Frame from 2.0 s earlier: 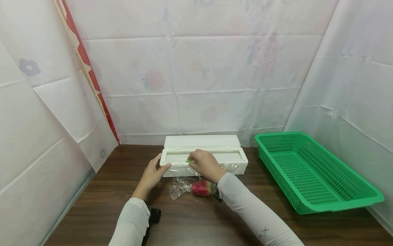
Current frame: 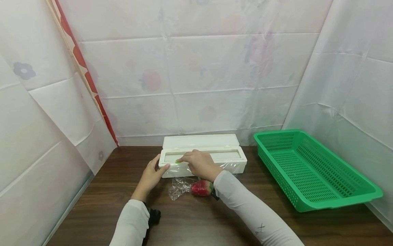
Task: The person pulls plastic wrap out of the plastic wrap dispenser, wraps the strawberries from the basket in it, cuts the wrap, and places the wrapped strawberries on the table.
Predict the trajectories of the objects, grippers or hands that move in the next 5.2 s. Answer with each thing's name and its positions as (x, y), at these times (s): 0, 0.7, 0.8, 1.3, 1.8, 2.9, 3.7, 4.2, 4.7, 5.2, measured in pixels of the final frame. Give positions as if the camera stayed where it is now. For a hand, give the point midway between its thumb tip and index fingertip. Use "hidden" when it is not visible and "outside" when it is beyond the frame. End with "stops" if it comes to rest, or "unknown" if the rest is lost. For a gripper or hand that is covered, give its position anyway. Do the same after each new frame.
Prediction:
small green cutter slider: (177, 161) (178, 161) (178, 161) (178, 161) (177, 162) (173, 161) (171, 162) stops
right hand: (178, 162) (175, 162) (175, 162) (172, 164) (173, 164) (171, 163) (170, 165) (167, 162) stops

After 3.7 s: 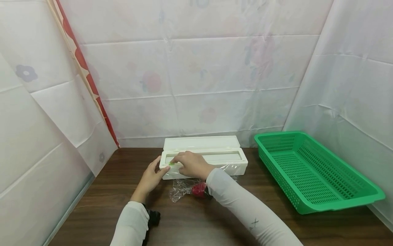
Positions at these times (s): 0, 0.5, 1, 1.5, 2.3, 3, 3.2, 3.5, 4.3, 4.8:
small green cutter slider: (172, 163) (172, 163) (171, 163) (169, 163) (166, 164) (163, 164) stops
left hand: (159, 161) (159, 161) (159, 161) (159, 161) (159, 161) (160, 161) (159, 160) (158, 161) (157, 157) (167, 160)
right hand: (171, 166) (168, 163) (167, 166) (167, 165) (166, 166) (163, 166) (163, 165) (166, 159) (192, 150) (203, 159)

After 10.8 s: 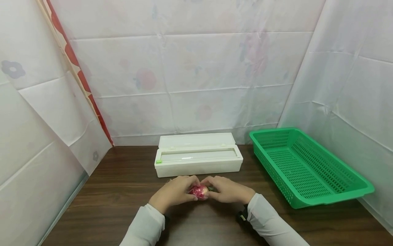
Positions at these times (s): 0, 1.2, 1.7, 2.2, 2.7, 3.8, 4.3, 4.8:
left hand: (192, 194) (193, 187) (193, 187) (194, 193) (193, 193) (191, 194) (192, 190) (194, 186)

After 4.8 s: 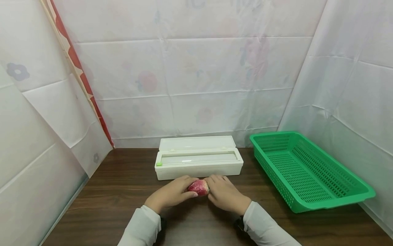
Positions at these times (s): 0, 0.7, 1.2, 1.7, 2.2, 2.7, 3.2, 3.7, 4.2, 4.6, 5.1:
red strawberry: (199, 187) (200, 181) (203, 175) (203, 172) (203, 172) (203, 172) (202, 171) (201, 170) (202, 173) (206, 179) (206, 178)
sheet of clear plastic wrap: (199, 187) (200, 180) (203, 174) (203, 172) (203, 172) (203, 172) (202, 171) (201, 170) (202, 173) (206, 179) (206, 178)
left hand: (194, 188) (195, 181) (198, 176) (197, 172) (198, 173) (198, 172) (196, 172) (194, 171) (196, 175) (200, 179) (200, 179)
right hand: (201, 188) (206, 183) (208, 174) (207, 169) (203, 171) (199, 176) (192, 184) (195, 184) (204, 180) (202, 184) (197, 181)

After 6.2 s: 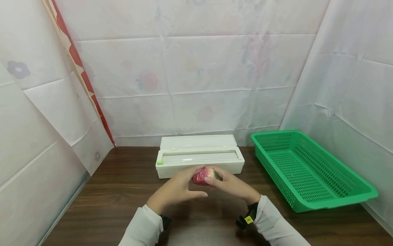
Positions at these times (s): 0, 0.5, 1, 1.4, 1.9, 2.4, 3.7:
red strawberry: (204, 176) (204, 177) (203, 175) (209, 167) (207, 169) (207, 168) (201, 172)
sheet of clear plastic wrap: (204, 176) (204, 177) (203, 175) (209, 167) (205, 170) (206, 169) (201, 172)
left hand: (201, 181) (195, 176) (189, 179) (190, 167) (192, 172) (193, 172) (197, 168)
right hand: (198, 176) (196, 177) (197, 176) (202, 168) (200, 169) (202, 169) (199, 175)

